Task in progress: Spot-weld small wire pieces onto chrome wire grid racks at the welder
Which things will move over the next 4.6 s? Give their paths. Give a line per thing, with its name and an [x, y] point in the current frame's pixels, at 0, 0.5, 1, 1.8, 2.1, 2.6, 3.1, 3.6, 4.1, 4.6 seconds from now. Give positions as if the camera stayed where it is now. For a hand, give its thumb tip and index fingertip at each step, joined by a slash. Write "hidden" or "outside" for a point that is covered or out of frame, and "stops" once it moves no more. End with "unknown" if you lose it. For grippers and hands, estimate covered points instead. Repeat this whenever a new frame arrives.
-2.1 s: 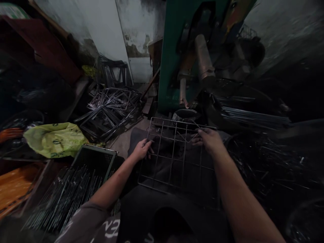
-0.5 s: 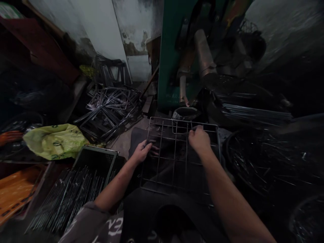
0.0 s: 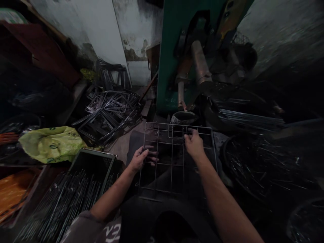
chrome wire grid rack: [177, 161] [177, 155] [179, 150] [182, 145] [182, 145] [182, 145] [181, 155] [179, 153] stops
U-shaped wire piece: [178, 132] [176, 129] [176, 123] [178, 119] [178, 118] [178, 117] [179, 128] stops
left hand: [149, 150]/[152, 147] [147, 148]/[149, 147] [148, 143]/[150, 142] [152, 139]/[154, 138] [152, 138]/[154, 138] [152, 139]/[153, 137] [152, 149]/[153, 148] stops
right hand: [186, 135]/[187, 129] [184, 131]/[187, 126] [184, 125]/[186, 122] [186, 120]/[188, 119] [185, 120]/[187, 120] [186, 119]/[188, 118] [187, 129]/[188, 129] [187, 130]/[186, 128] stops

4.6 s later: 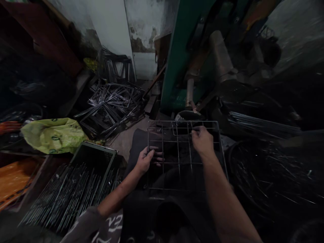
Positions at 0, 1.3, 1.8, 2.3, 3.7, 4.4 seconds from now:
chrome wire grid rack: [184, 157] [186, 155] [189, 151] stops
U-shaped wire piece: [183, 130] [183, 126] [186, 123] [185, 124] [186, 127] [186, 124]
left hand: [155, 151]/[156, 149] [154, 149]/[155, 148] [158, 144]/[159, 143] stops
right hand: [193, 132]/[193, 130] [192, 129]/[193, 128] [196, 125]/[199, 125] [194, 126]/[197, 126] [196, 131]/[197, 128] [196, 130]/[197, 128]

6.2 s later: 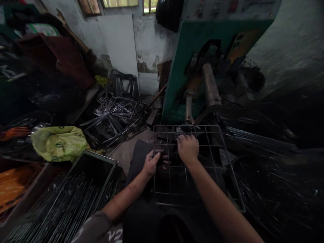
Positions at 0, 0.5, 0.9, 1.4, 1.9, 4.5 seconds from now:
chrome wire grid rack: [192, 163] [192, 163] [200, 167] [207, 164] [209, 165] [204, 181]
U-shaped wire piece: [186, 133] [186, 133] [195, 135] [203, 132] [205, 133] [211, 149]
left hand: [161, 153]/[162, 152] [160, 151]/[161, 150] [166, 155]/[168, 154] [175, 149]/[176, 148] [177, 149]/[177, 150] [171, 158]/[171, 158]
right hand: [179, 139]/[179, 140] [177, 138]/[179, 139] [186, 141]/[188, 143] [194, 137]/[196, 139] [194, 137]/[197, 139] [301, 181]/[297, 180]

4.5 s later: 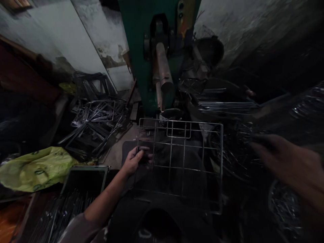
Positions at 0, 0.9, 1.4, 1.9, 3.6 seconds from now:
chrome wire grid rack: [177, 162] [173, 160] [174, 152] [176, 145] [166, 147]
U-shaped wire piece: [179, 130] [171, 130] [170, 122] [171, 115] [157, 118]
left hand: [144, 151]/[147, 150] [142, 151]/[146, 150] [144, 144]/[147, 142] [147, 137]/[150, 136] [135, 143]/[136, 142]
right hand: [245, 137]/[246, 136] [175, 127]/[175, 127] [173, 119]/[173, 119] [175, 114]/[174, 113] [191, 120]/[187, 114]

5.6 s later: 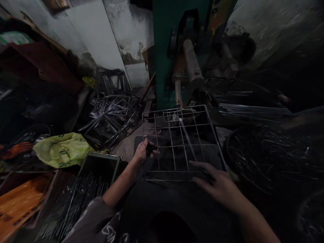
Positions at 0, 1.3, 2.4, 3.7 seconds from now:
chrome wire grid rack: [180, 142] [180, 132] [186, 131] [167, 96]
U-shaped wire piece: [173, 116] hidden [182, 105] [159, 77]
straight metal strip: [188, 140] [178, 135] [180, 129] [174, 92]
left hand: [148, 138]/[152, 144] [152, 131]/[157, 138] [156, 123]/[160, 130] [144, 97]/[149, 101]
right hand: [193, 179]/[188, 163] [189, 171]/[178, 160] [192, 163]/[182, 150] [187, 109]/[188, 106]

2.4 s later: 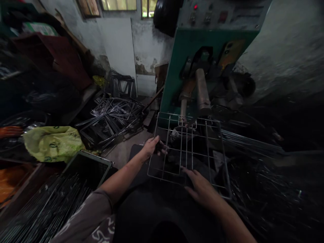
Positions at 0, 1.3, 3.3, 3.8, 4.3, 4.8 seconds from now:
chrome wire grid rack: [187, 150] [174, 111] hidden [159, 137] [175, 150] [174, 145]
U-shaped wire piece: [188, 124] [170, 93] hidden hidden hidden hidden
straight metal strip: [181, 146] [181, 110] hidden [162, 138] [180, 151] [176, 146]
small short wire piece: hidden hidden hidden hidden [205, 184] [208, 175]
left hand: [159, 135]/[161, 143] [151, 108]/[156, 112] unknown
right hand: [188, 185]/[180, 169] [191, 128]/[193, 126] outside outside [204, 181]/[203, 181] [212, 175]/[208, 172]

